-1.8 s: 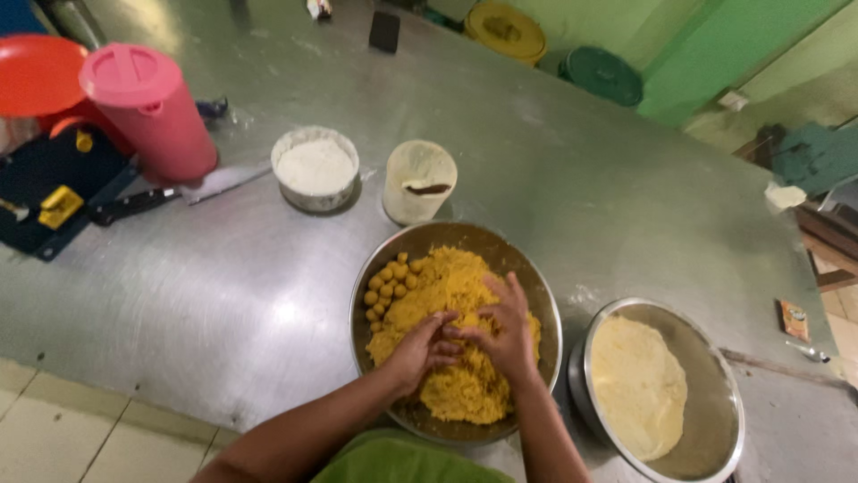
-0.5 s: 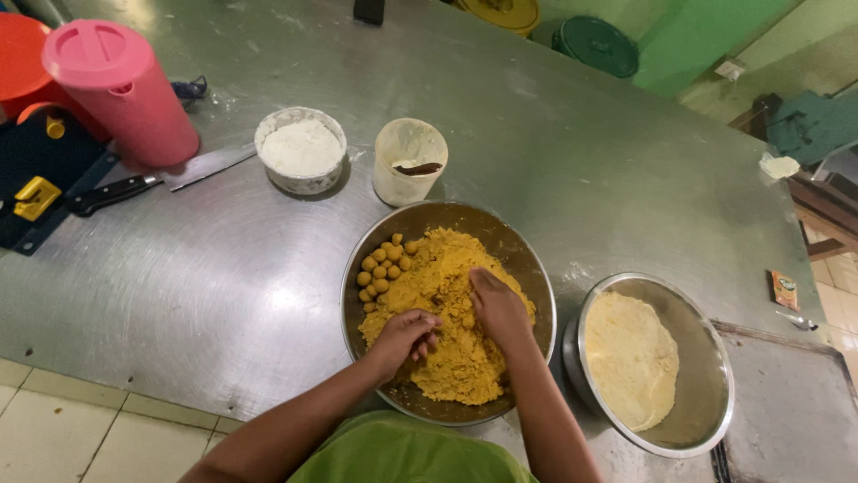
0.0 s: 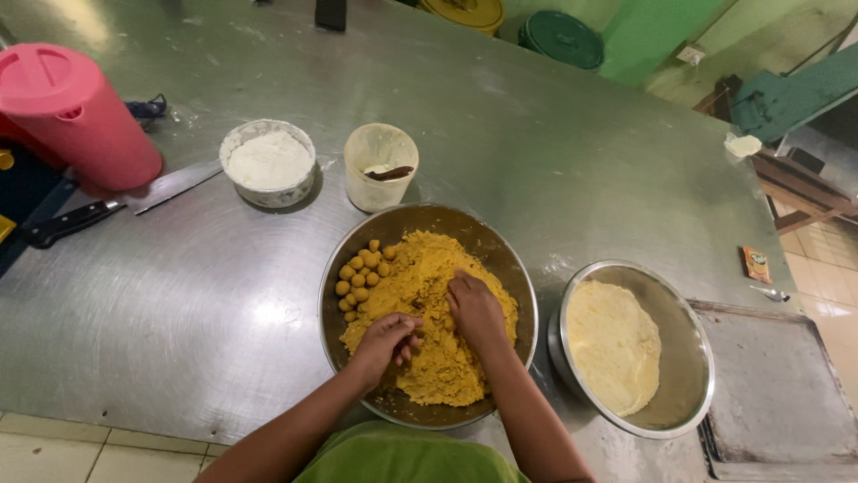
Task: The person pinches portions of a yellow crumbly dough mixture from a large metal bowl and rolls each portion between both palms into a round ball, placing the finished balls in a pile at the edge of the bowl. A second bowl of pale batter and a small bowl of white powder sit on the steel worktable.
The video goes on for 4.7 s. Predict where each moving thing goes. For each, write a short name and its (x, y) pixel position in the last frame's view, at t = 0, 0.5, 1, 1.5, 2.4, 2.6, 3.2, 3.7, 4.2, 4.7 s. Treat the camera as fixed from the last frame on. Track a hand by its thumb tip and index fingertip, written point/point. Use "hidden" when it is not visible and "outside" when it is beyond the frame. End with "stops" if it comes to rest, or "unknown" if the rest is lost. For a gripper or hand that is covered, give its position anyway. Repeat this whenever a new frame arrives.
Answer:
left hand: (411, 320)/(424, 323) (411, 318)/(423, 321) (412, 321)/(424, 324) (407, 321)/(421, 325) (395, 326)/(409, 330) (398, 317)/(409, 313) (393, 303)/(424, 310) (393, 307)/(409, 311) (382, 306)/(400, 314) (394, 295)/(415, 309)
right hand: (448, 293)/(451, 281) (455, 289)/(458, 285) (468, 305)/(456, 289) (452, 301)/(458, 284) (466, 310)/(467, 298) (444, 312)/(444, 301) (415, 337)/(398, 314) (407, 340)/(392, 322) (396, 344)/(397, 333) (405, 329)/(400, 324)

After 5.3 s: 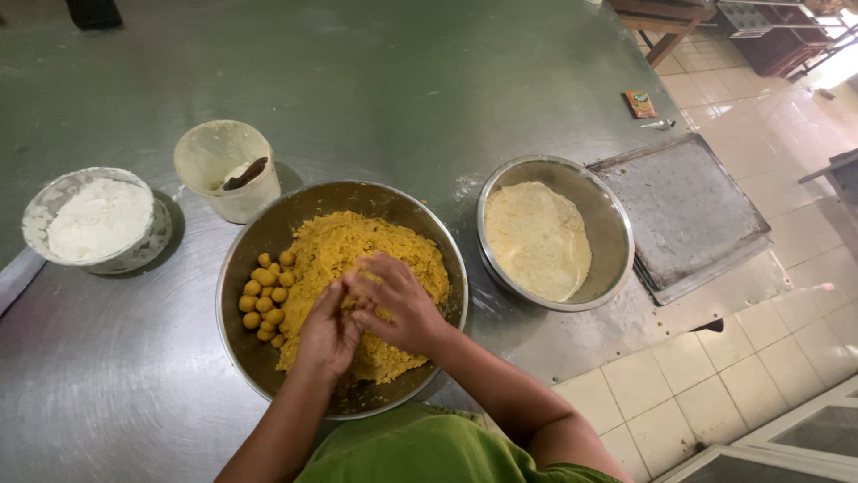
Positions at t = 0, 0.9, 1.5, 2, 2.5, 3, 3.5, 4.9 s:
small yellow dough ball: (349, 303) (363, 301) (374, 300) hidden hidden hidden hidden (362, 296)
left hand: (333, 286)/(350, 278) (346, 270)/(382, 254) (351, 272)/(378, 249) (356, 266)/(381, 249) (350, 273)/(375, 250) (356, 272)/(387, 254) (338, 269)/(360, 243) (320, 287)/(349, 259)
right hand: (357, 317)/(351, 276) (403, 238)/(399, 216) (378, 293)/(370, 253) (374, 264)/(377, 218) (373, 296)/(363, 248) (382, 267)/(391, 225) (382, 251)/(390, 221) (355, 274)/(357, 228)

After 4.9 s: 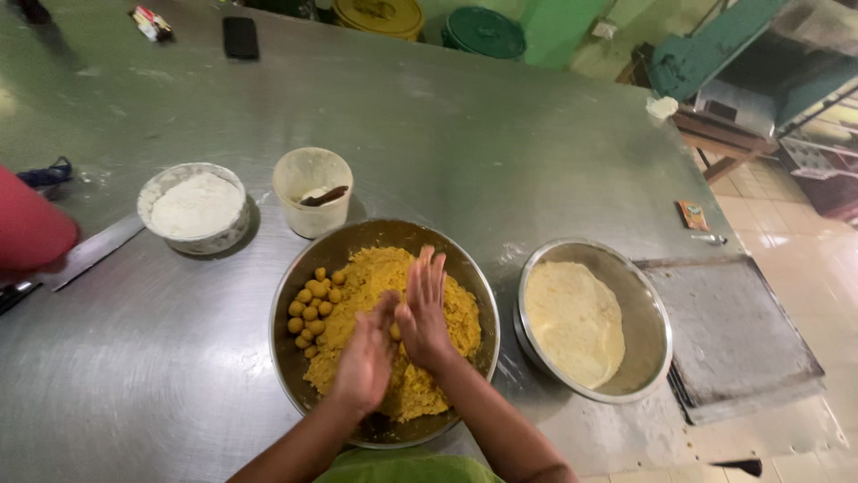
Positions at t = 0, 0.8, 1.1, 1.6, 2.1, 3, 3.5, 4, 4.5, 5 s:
left hand: (361, 311)/(391, 292) (375, 302)/(402, 283) (397, 304)/(408, 289) (374, 297)/(414, 286) (376, 298)/(408, 284) (378, 326)/(393, 318) (389, 336)/(399, 323) (392, 336)/(412, 342) (395, 339)/(410, 334) (386, 334)/(400, 325)
right hand: (394, 308)/(409, 265) (405, 319)/(412, 265) (421, 297)/(434, 248) (405, 316)/(421, 265) (412, 323)/(425, 280) (420, 342)/(423, 338) (410, 349)/(411, 344) (398, 361)/(395, 349) (401, 359)/(402, 348) (399, 359)/(394, 339)

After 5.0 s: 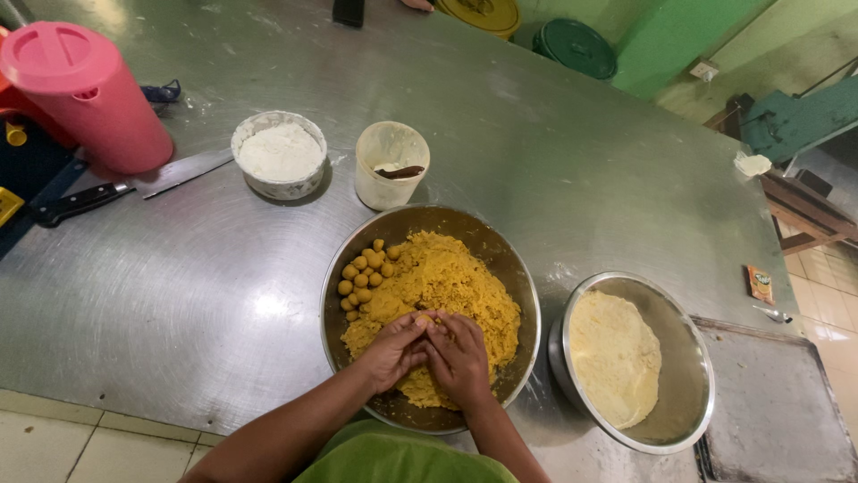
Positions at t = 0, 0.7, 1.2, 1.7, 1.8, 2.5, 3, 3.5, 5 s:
small yellow dough ball: (425, 322) hidden hidden hidden hidden (449, 347) (450, 349) (448, 348) hidden
left hand: (422, 318)/(436, 314) (423, 298)/(449, 297) (403, 290)/(445, 290) (396, 300)/(444, 302) (400, 308)/(445, 309) (411, 314)/(459, 322) (420, 318)/(462, 328) (421, 320)/(460, 325) (441, 308)/(447, 296)
right hand: (430, 345)/(430, 325) (413, 328)/(425, 287) (432, 312)/(441, 282) (416, 337)/(429, 301) (414, 350)/(426, 315) (472, 321)/(492, 292) (469, 324)/(488, 295) (470, 323)/(488, 294) (440, 327)/(465, 281)

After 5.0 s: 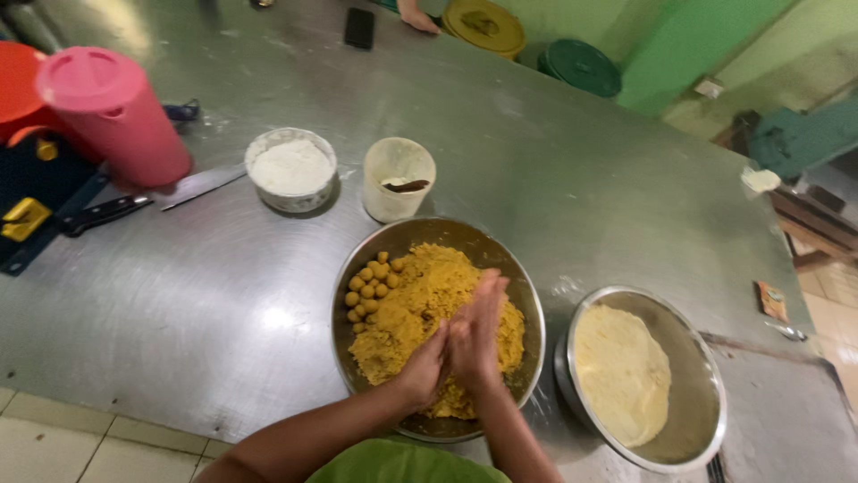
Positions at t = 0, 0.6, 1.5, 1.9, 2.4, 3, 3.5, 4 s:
small yellow dough ball: hidden hidden hidden (431, 344) hidden hidden (449, 319) hidden
left hand: (446, 320)/(453, 308) (426, 292)/(451, 288) (425, 293)/(450, 281) (415, 303)/(445, 290) (434, 309)/(461, 303) (422, 298)/(452, 287) (429, 288)/(455, 279) (428, 287)/(451, 274)
right hand: (445, 339)/(470, 292) (441, 308)/(457, 265) (475, 295)/(491, 262) (446, 340)/(478, 289) (458, 335)/(487, 288) (456, 319)/(473, 276) (453, 303)/(481, 266) (459, 306)/(485, 264)

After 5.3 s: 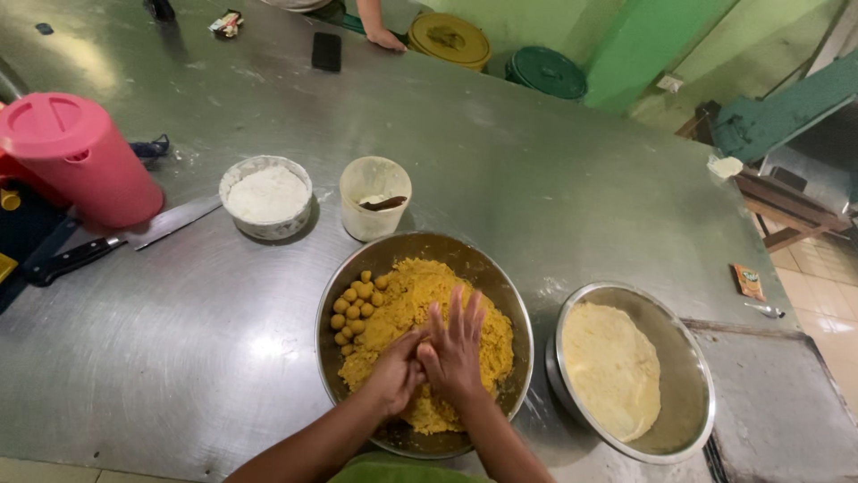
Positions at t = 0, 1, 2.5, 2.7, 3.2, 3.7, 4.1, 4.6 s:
left hand: (415, 330)/(438, 324) (411, 338)/(418, 325) (399, 305)/(434, 295) (397, 304)/(435, 292) (410, 313)/(430, 297) (410, 318)/(437, 307) (413, 325)/(438, 315) (426, 319)/(451, 313)
right hand: (430, 339)/(441, 299) (416, 355)/(426, 324) (403, 338)/(414, 290) (436, 312)/(453, 284) (439, 312)/(464, 282) (442, 317)/(467, 284) (442, 319)/(480, 283) (435, 340)/(455, 296)

